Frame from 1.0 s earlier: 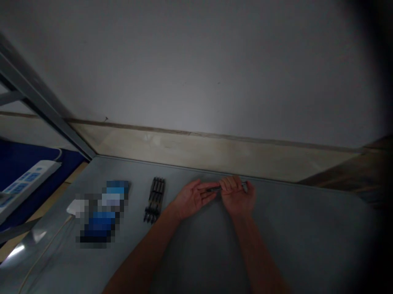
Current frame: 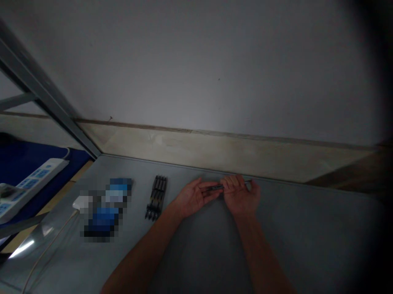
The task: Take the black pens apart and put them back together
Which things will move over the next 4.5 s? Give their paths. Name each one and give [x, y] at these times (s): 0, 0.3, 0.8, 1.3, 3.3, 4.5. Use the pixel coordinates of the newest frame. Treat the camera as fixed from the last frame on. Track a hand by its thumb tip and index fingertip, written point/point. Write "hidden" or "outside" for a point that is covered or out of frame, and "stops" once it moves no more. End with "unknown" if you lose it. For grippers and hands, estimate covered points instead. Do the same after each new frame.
black pen: [230, 185] [230, 186] [230, 185] [230, 186] [197, 185] hidden
left hand: [203, 178]/[218, 184] [204, 178]/[218, 184] [204, 178]/[219, 185] [204, 179]/[219, 184] [196, 193]/[194, 188] [167, 194]/[159, 186]
right hand: [250, 179]/[246, 188] [251, 179]/[246, 188] [251, 179]/[245, 188] [250, 179]/[244, 188] [195, 197]/[193, 198] [212, 176]/[205, 181]

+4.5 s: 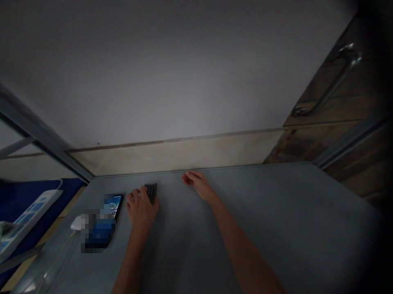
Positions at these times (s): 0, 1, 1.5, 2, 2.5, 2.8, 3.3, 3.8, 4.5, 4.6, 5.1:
bunch of black pens: [149, 197] [188, 193] [184, 188] [183, 188] [185, 188] [183, 184] stops
black pen: hidden hidden hidden hidden hidden [186, 193] [166, 171] [182, 170] [178, 167] stops
left hand: [154, 196]/[146, 191] [193, 200]/[195, 183] [197, 196]/[194, 177] [199, 184]/[195, 174] [181, 189]/[178, 186] [192, 198]/[189, 194] [167, 175]/[168, 171] [179, 170]/[181, 168] [172, 166]/[173, 167] [172, 166]/[174, 168] [174, 169]/[176, 168]
right hand: [186, 172]/[182, 178] [219, 159]/[209, 162] [216, 159]/[206, 162] [213, 159]/[203, 163] [210, 159]/[202, 164] [210, 160]/[203, 164] [205, 160]/[199, 166] [191, 168]/[190, 166] stops

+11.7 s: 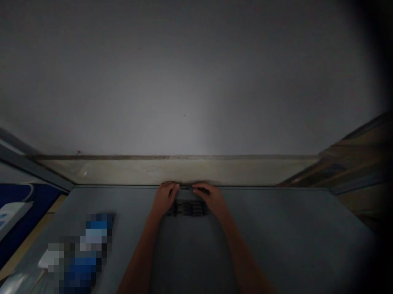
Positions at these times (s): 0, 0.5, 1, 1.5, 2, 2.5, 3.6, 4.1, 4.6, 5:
right hand: [195, 189]/[192, 187] [193, 190]/[190, 188] [192, 189]/[191, 186] [198, 185]/[196, 185] [208, 182]/[205, 183] [197, 190]/[194, 187] [198, 187]/[194, 188] [202, 182]/[193, 184] [211, 178]/[192, 182] [211, 178]/[193, 184]

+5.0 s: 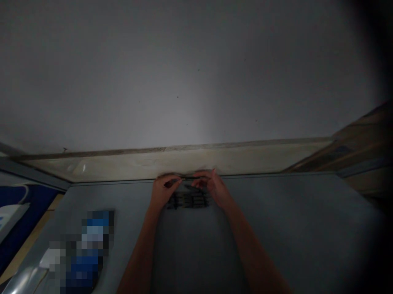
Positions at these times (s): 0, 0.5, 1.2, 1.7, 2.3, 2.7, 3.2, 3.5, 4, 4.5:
right hand: [213, 168]/[194, 176] [209, 169]/[191, 179] [208, 170]/[189, 177] stops

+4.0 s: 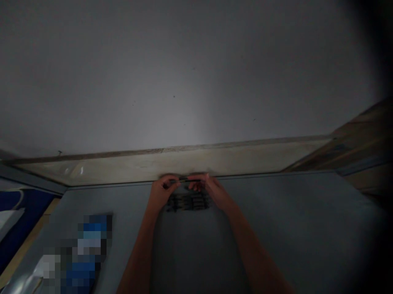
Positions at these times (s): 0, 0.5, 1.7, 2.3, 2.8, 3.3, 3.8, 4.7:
right hand: [206, 174]/[191, 178] [206, 174]/[190, 178] [206, 174]/[190, 178] [205, 173]/[190, 178] [204, 173]/[190, 178] [202, 174]/[191, 177] [204, 173]/[193, 178] [193, 182]/[188, 176]

